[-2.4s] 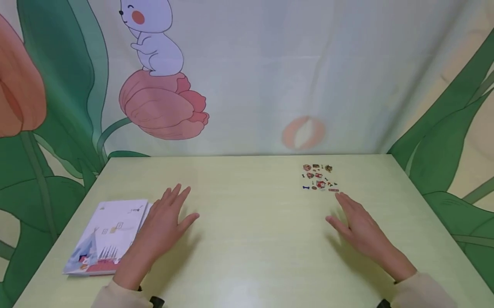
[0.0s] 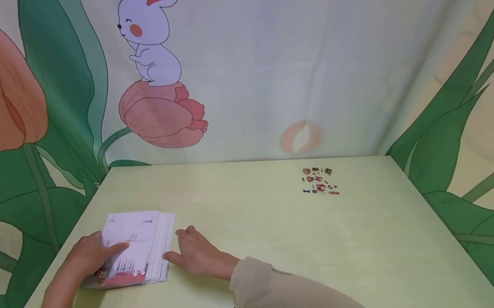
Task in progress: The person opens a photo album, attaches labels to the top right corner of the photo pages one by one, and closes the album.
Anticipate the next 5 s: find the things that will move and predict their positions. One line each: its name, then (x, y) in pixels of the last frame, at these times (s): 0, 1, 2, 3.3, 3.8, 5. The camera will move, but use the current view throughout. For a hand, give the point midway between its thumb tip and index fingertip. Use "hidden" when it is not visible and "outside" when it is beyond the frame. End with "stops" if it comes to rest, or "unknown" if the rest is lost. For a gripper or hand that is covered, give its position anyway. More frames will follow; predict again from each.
white illustrated photo album: (134, 248) (162, 252) (201, 247) (250, 239) (262, 237) (269, 237)
left hand: (125, 232) (149, 235) (183, 234) (225, 225) (235, 224) (245, 219)
right hand: (176, 233) (190, 238) (221, 234) (260, 230) (269, 225) (274, 223)

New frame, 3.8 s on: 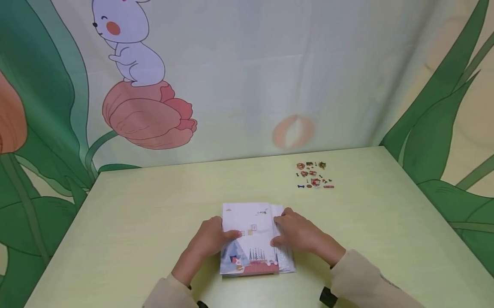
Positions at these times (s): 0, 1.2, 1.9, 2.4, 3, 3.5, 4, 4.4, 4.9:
white illustrated photo album: (255, 239) (262, 237) (265, 231) (262, 229) (262, 228) (259, 227) (257, 228) (256, 226) (264, 232)
left hand: (230, 224) (240, 219) (264, 232) (273, 241) (274, 242) (275, 240) (270, 235) (266, 231) (259, 226)
right hand: (264, 223) (270, 221) (271, 204) (268, 199) (267, 200) (266, 200) (264, 199) stops

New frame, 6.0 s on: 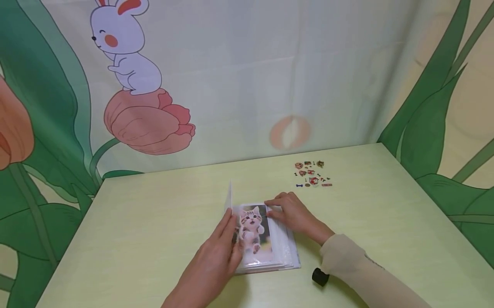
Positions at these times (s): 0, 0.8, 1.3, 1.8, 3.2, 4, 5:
white illustrated photo album: (259, 236) (247, 236) (242, 236) (237, 237) stops
left hand: (234, 219) (202, 222) (189, 226) (181, 237) (190, 254) (191, 257) (210, 225)
right hand: (258, 202) (258, 203) (259, 203) (259, 203) (260, 203) (259, 203) (268, 193)

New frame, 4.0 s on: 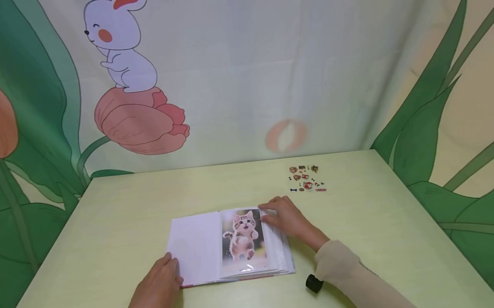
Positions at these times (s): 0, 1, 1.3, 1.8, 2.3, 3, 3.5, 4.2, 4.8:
clear sheet of cartoon stickers: (306, 179) (306, 179) (306, 179) (306, 179) (306, 179) (305, 179) (310, 188) (313, 203) (316, 217)
left hand: (182, 262) (203, 229) (214, 221) (228, 216) (241, 215) (255, 212) (263, 213) (275, 214) (286, 221)
right hand: (253, 206) (262, 196) (274, 192) (291, 186) (298, 184) (297, 187) (301, 197) (306, 211) (309, 224)

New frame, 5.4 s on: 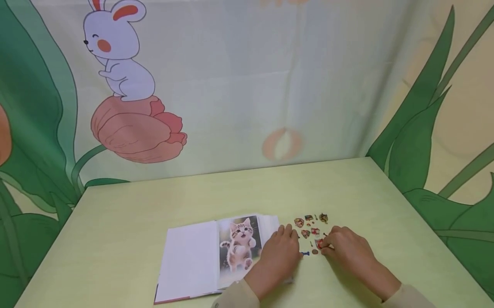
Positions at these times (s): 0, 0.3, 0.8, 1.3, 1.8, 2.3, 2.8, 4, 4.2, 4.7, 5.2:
small red cartoon sticker: (299, 222) (299, 222) (299, 222) (302, 220) (300, 220) (302, 220) (305, 219) (309, 218) (308, 213) (287, 211) (259, 214)
left hand: (286, 233) (288, 236) (288, 236) (288, 236) (288, 236) (288, 235) (288, 237) (277, 232) (264, 232) (239, 232) (241, 239)
right hand: (307, 241) (308, 242) (304, 227) (288, 218) (286, 219) (288, 216) (289, 213) (292, 211) (292, 208) (278, 201) (255, 200)

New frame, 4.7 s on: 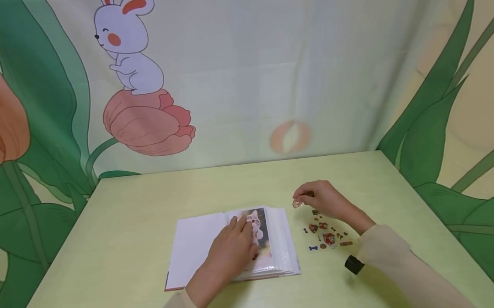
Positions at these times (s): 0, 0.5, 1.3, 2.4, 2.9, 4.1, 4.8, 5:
small red cartoon sticker: (296, 203) (274, 204) (260, 210) (259, 212) hidden hidden hidden hidden
right hand: (285, 195) (262, 193) (250, 200) (250, 199) (249, 212) (252, 212) (249, 218) (249, 218)

